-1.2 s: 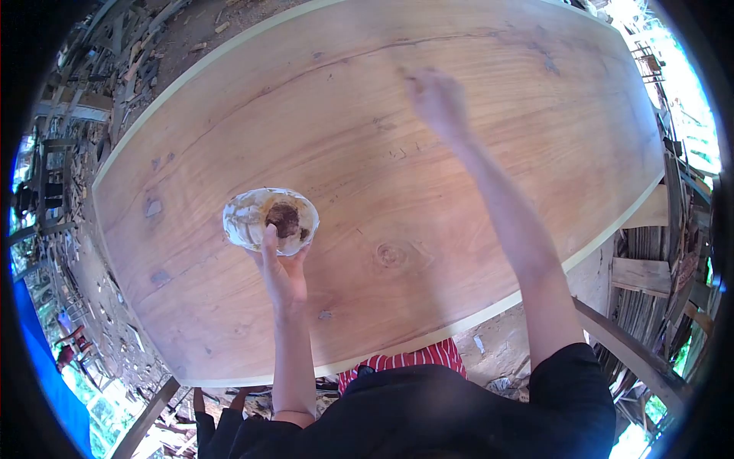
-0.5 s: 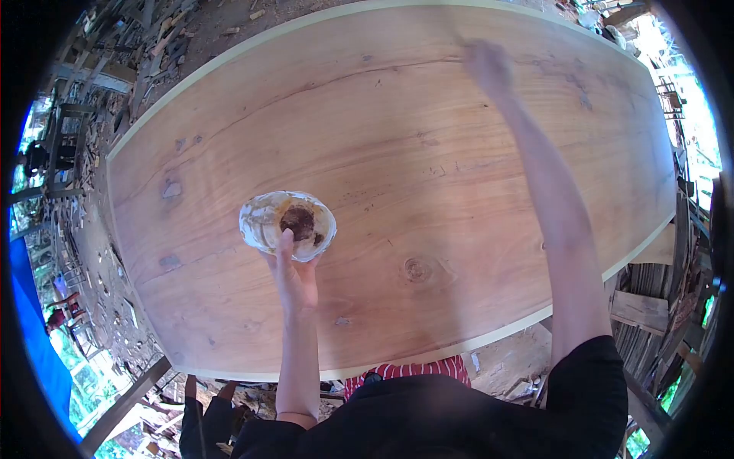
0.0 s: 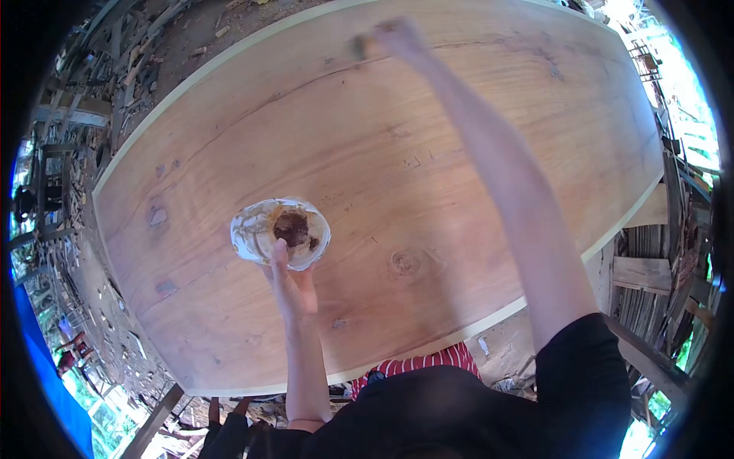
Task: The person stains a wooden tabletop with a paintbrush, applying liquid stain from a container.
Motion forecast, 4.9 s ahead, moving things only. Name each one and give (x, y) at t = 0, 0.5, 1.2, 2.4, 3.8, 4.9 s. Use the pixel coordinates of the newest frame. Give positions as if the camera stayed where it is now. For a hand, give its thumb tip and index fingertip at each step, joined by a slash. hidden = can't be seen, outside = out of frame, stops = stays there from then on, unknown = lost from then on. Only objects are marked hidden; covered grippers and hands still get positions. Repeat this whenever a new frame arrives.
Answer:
white plastic stain container: (277, 236) (279, 242) (290, 254) (388, 316) (433, 294) (548, 251)
wooden-handled paintbrush: (367, 42) (326, 79) (396, 152) (421, 350) (532, 303) (561, 275)
right hand: (367, 31)/(370, 38) (321, 84)/(325, 80) (394, 164)/(393, 162) (426, 354)/(423, 348) (529, 305)/(527, 298) (564, 274)/(559, 269)

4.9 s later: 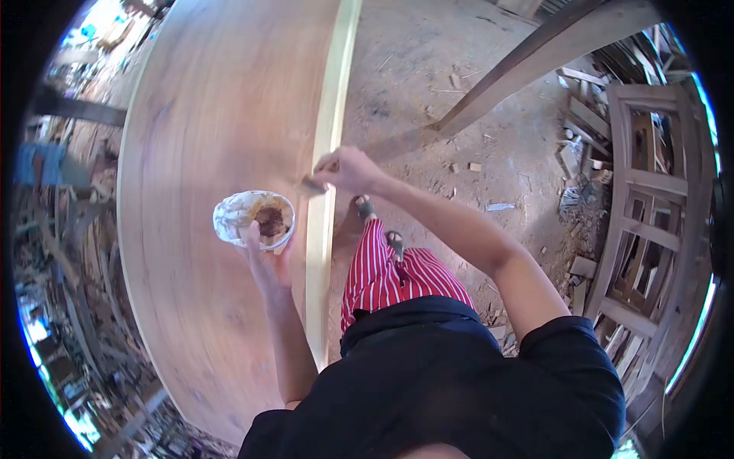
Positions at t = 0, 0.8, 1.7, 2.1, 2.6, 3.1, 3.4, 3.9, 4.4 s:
white plastic stain container: (253, 219) (251, 92) (281, 41) (282, 32) (293, 0) outside outside outside outside
wooden-handled paintbrush: (322, 178) (342, 50) (330, 52) outside outside outside outside outside outside
left hand: (251, 226)/(247, 217) (247, 90)/(248, 93) (280, 34)/(277, 46) (279, 24)/(279, 37) outside/(276, 5) outside outside outside outside
right hand: (316, 179)/(319, 176) (340, 48)/(342, 49) (338, 53)/(341, 52) outside outside outside outside outside outside

